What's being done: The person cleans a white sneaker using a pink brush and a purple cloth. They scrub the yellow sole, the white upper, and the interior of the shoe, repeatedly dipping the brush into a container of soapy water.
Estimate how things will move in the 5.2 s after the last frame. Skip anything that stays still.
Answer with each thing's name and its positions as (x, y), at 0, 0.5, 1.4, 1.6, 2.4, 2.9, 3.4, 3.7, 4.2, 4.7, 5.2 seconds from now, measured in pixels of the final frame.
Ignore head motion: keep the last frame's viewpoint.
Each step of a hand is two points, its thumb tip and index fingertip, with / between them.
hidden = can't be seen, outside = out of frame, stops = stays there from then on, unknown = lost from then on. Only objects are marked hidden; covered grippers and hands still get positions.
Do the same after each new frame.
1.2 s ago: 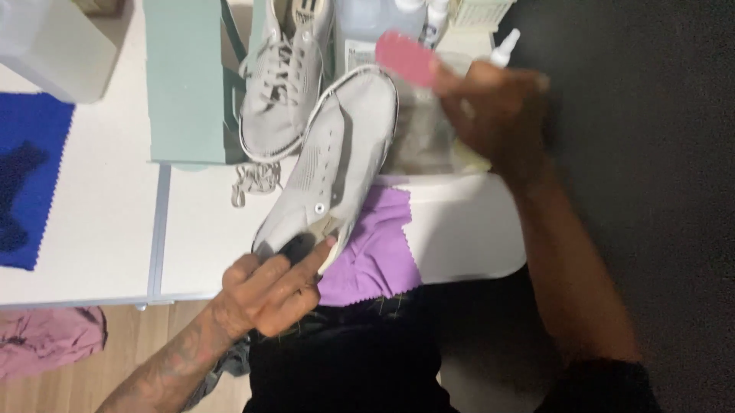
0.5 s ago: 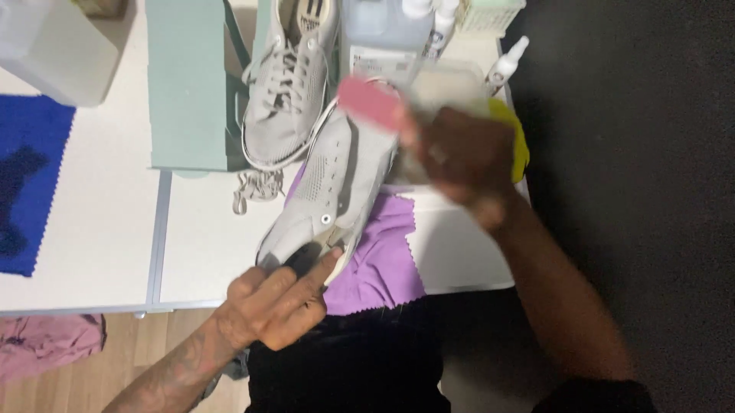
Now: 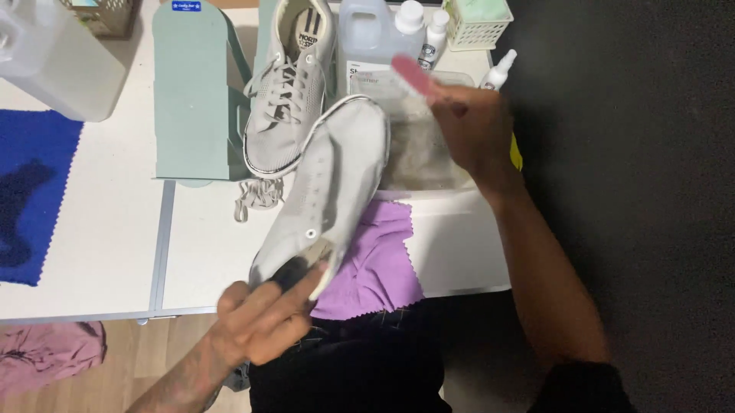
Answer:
white unlaced sneaker with yellow sole: (320, 201) (295, 254) (289, 156) (309, 172) (298, 156) (286, 166) (281, 187) (302, 186) (320, 175) (330, 172) (320, 170)
pink scrubbing brush: (420, 80) (394, 130) (333, 184) (380, 79) (342, 150) (354, 131) (410, 147) (435, 95) (320, 206) (319, 211) (340, 212)
left hand: (297, 290)/(282, 324) (253, 306)/(229, 328) (266, 199)/(251, 216) (278, 214)/(256, 226) (274, 197)/(261, 217) (224, 189)/(223, 221) (176, 214)/(221, 179) (204, 208)/(254, 177) (241, 203)/(280, 175) (237, 210)/(284, 174) (229, 197)/(273, 169)
right hand: (433, 100)/(452, 124) (427, 139)/(401, 123) (360, 201)/(351, 179) (402, 125)/(396, 95) (369, 181)/(360, 153) (374, 175)/(370, 148) (419, 145)/(428, 156) (452, 138)/(447, 107) (340, 225)/(341, 211) (354, 230)/(340, 214) (372, 227)/(369, 209)

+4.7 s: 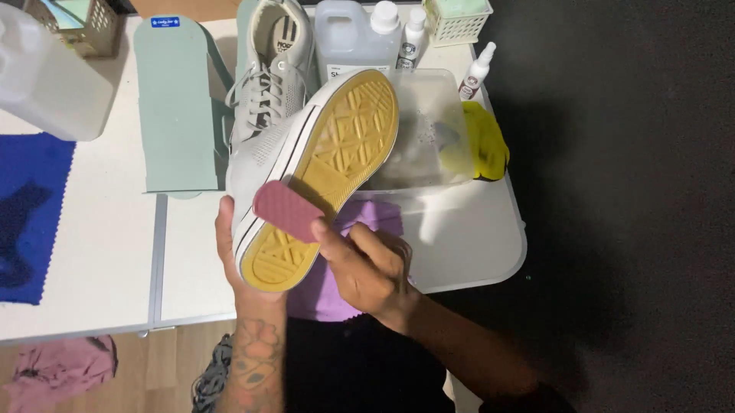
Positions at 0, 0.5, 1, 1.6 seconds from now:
white unlaced sneaker with yellow sole: (310, 174) (303, 173) (296, 166) (312, 127)
pink scrubbing brush: (295, 213) (320, 213) (347, 178) (330, 149)
left hand: (220, 218)/(264, 179) (214, 206)/(257, 175) (207, 197)/(252, 169) (235, 147)/(271, 128)
right hand: (332, 230)/(315, 214) (354, 226)/(348, 209) (380, 205)/(371, 189) (344, 183)/(346, 170)

